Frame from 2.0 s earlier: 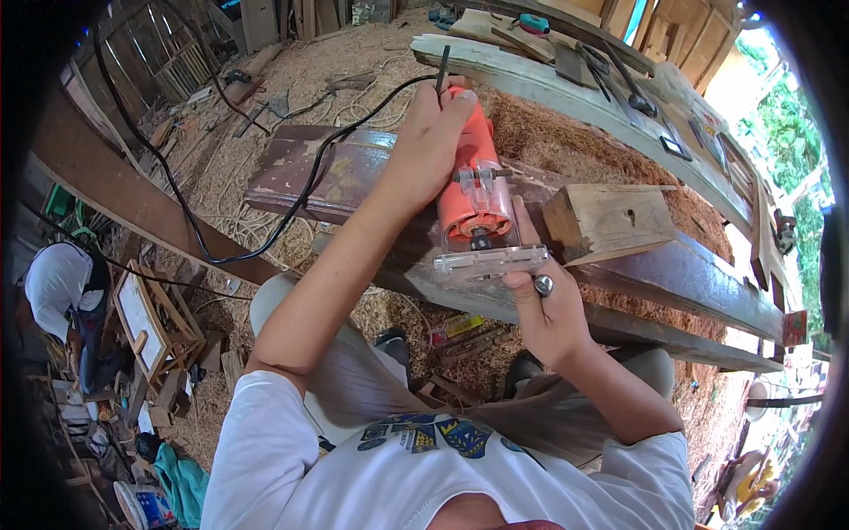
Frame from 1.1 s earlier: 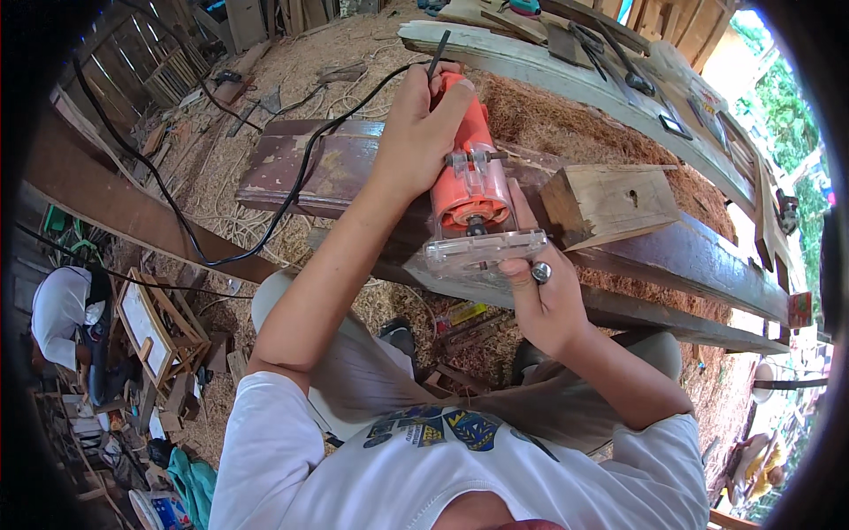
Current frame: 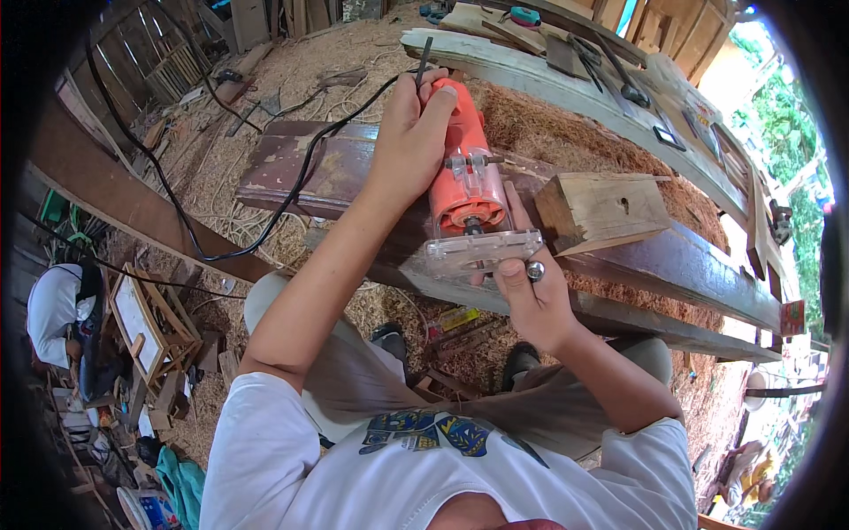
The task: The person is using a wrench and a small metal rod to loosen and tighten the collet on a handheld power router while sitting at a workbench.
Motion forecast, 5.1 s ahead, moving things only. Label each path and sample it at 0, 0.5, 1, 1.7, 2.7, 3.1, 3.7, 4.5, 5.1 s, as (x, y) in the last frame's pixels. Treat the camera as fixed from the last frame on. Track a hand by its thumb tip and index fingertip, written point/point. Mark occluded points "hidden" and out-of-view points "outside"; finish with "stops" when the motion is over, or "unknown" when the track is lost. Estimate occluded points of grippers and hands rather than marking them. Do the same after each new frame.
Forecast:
silver combination wrench: (533, 269) (530, 268) (528, 269) (527, 273) (529, 273) (537, 264) (504, 281) (502, 282) (502, 293)
black metal hex key rod: (423, 64) (424, 64) (422, 65) (391, 58) (436, 95) (449, 72) (472, 63) (466, 62) (465, 64)
left hand: (451, 85)/(447, 81) (452, 88)/(446, 78) (452, 92)/(445, 76) (379, 79)/(417, 70) (439, 121)/(447, 94) (448, 103)/(456, 84) (481, 107)/(466, 91) (478, 104)/(476, 88) (474, 101)/(460, 93)
right hand: (505, 252)/(506, 191) (469, 265)/(507, 176) (471, 264)/(510, 176) (494, 278)/(506, 218) (502, 264)/(522, 219) (504, 253)/(524, 211) (507, 261)/(510, 225) (505, 258)/(516, 232) (506, 270)/(505, 219)

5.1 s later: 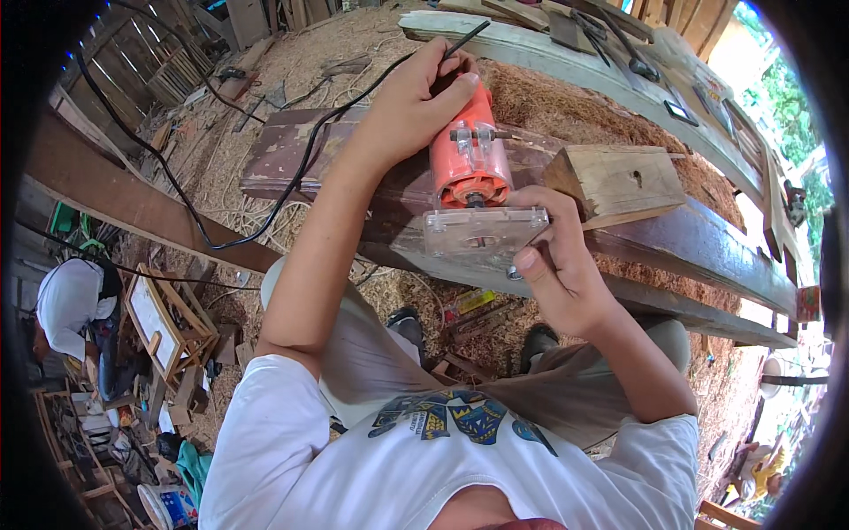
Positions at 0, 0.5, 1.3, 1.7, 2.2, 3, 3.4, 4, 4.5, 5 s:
orange trim router with clear base: (468, 150) (468, 152) (469, 157) (470, 158) (472, 158) (479, 158) (487, 153) stops
silver combination wrench: (513, 272) (511, 262) (509, 269) (512, 260) (512, 262) (586, 203) (527, 124) (538, 144) (542, 159) (565, 203)
black metal hex key rod: (464, 40) (464, 39) (464, 42) (466, 45) (467, 46) (479, 56) (488, 52) stops
left hand: (475, 77)/(461, 69) (473, 79)/(470, 64) (476, 76)/(467, 65) (477, 81)/(463, 66) (483, 94)/(472, 58) (487, 85)/(478, 64) stops
right hand: (517, 247)/(514, 195) (520, 238)/(512, 203) (516, 245)/(513, 209) (511, 256)/(523, 179) (496, 271)/(522, 185) (598, 238)/(591, 223) (553, 134)/(557, 129) (563, 155)/(577, 154) (566, 181)/(549, 153) (555, 221)/(559, 202)

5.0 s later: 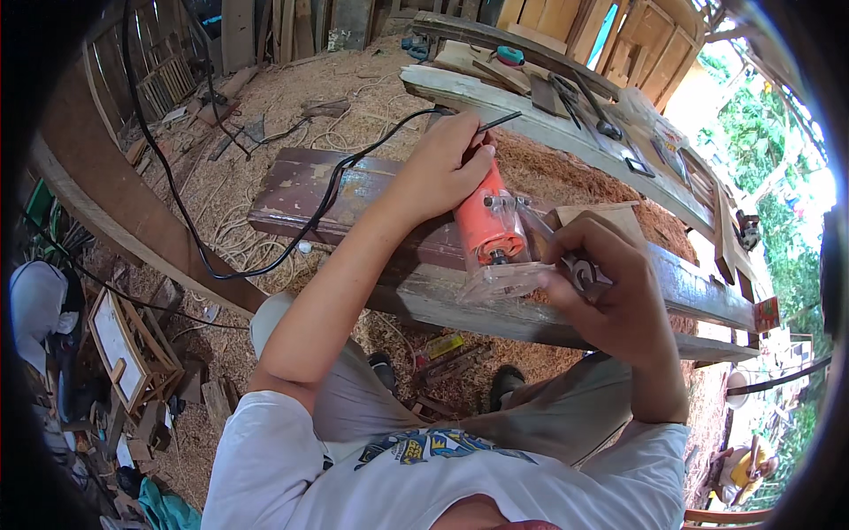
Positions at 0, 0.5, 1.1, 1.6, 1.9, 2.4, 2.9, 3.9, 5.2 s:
silver combination wrench: (562, 254) (563, 251) (546, 243) (545, 240) (545, 237) (547, 241) (549, 241) (573, 215) (621, 186)
black metal hex key rod: (496, 123) (493, 124) (493, 118) (491, 116) (492, 118) (491, 116) (492, 115) (484, 110) (519, 101)
left hand: (492, 147)/(483, 133) (487, 147)/(487, 136) (484, 144)/(474, 135) (483, 143)/(473, 135) (486, 144)/(476, 137) (484, 141)/(474, 135) (481, 141)/(471, 134) (479, 140)/(468, 134) (500, 98)/(494, 111)
right hand: (555, 269)/(558, 254) (537, 246)/(545, 242) (539, 261)/(541, 254) (537, 253)/(540, 248) (537, 247)/(539, 245) (538, 252)/(542, 249) (541, 251)/(543, 247) (566, 222)/(561, 226) (628, 200)/(617, 188)

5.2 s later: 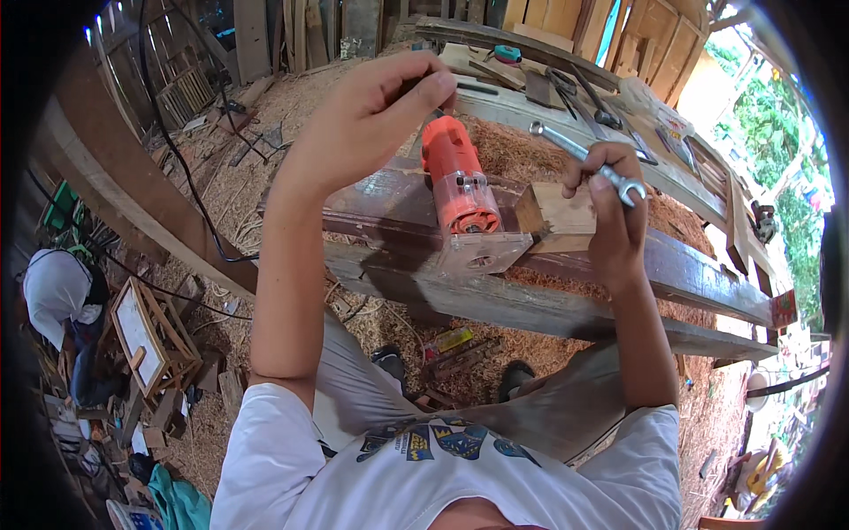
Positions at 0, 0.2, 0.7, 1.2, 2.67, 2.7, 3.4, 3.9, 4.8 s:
silver combination wrench: (586, 158) (590, 113) (543, 140) (550, 129) (541, 130) (542, 130) (535, 139) (531, 144) (529, 132)
black metal hex key rod: (467, 87) (435, 142) (387, 124) (407, 152) (436, 148) (436, 148) (438, 144) (431, 142) (427, 148)
left hand: (447, 87)/(448, 99) (419, 139)/(407, 145) (399, 136)/(371, 152) (387, 156)/(401, 139) (432, 172)/(429, 152) (434, 172)/(430, 153) (437, 170)/(434, 153) (438, 169)/(431, 153) (433, 179)/(427, 153)
right hand: (594, 171)/(584, 160) (601, 125)/(587, 111) (555, 146)/(537, 140) (564, 136)/(543, 128) (551, 125)/(539, 122) (552, 125)/(540, 122) (537, 138)/(531, 136) (531, 141)/(534, 137) (538, 140)/(535, 129)

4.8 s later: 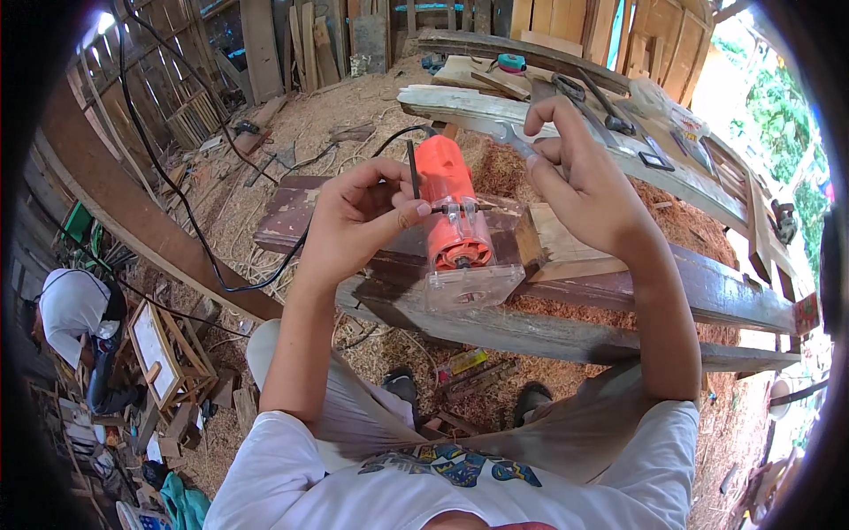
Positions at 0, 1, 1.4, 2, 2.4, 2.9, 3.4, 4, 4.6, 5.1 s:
silver combination wrench: (523, 147) (539, 137) (533, 163) (527, 190) (524, 224) (511, 238) (506, 241) (509, 242) (504, 234) (508, 220)
left hand: (422, 206)/(414, 178) (418, 209)/(425, 187) (422, 209)/(436, 196) (424, 210)/(437, 195) (423, 209)/(438, 194) (423, 209)/(437, 193) (429, 212)/(437, 195) (436, 213)/(438, 199) (436, 211)/(435, 201) (433, 212)/(431, 206)
right hand: (533, 156)/(530, 144) (530, 139)/(514, 153) (523, 172)/(511, 180) (518, 204)/(498, 194) (512, 232)/(499, 217) (525, 245)/(498, 218) (511, 245)/(484, 214) (506, 244)/(487, 214) (501, 234)/(483, 208) (497, 226)/(485, 205)

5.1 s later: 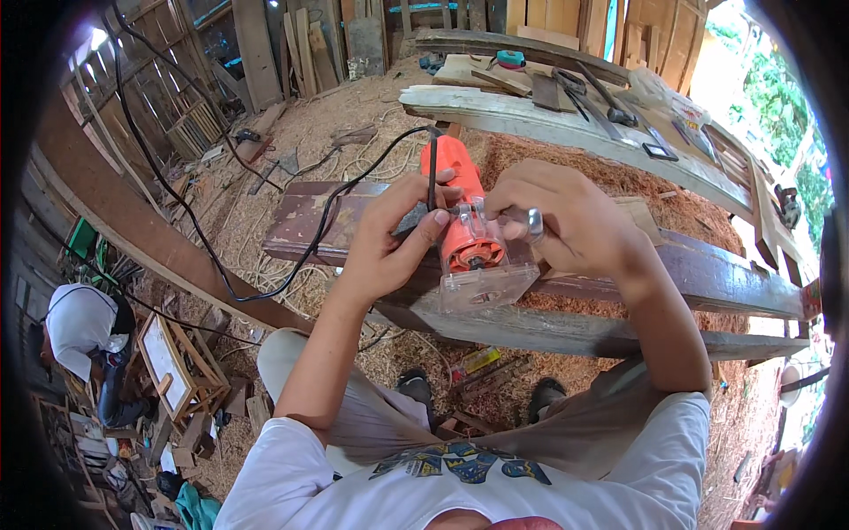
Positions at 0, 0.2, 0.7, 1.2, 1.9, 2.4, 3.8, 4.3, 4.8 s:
silver combination wrench: (521, 217) (524, 193) (512, 151) (524, 153) (551, 213) (547, 230) (527, 255) stops
right hand: (510, 224)/(497, 203) (507, 202)/(503, 202) (499, 146)/(498, 180) (508, 159)/(509, 184) (531, 228)/(520, 203) (522, 236)/(515, 211) (527, 249)/(501, 218) (519, 243)/(498, 215) (520, 251)/(501, 219)

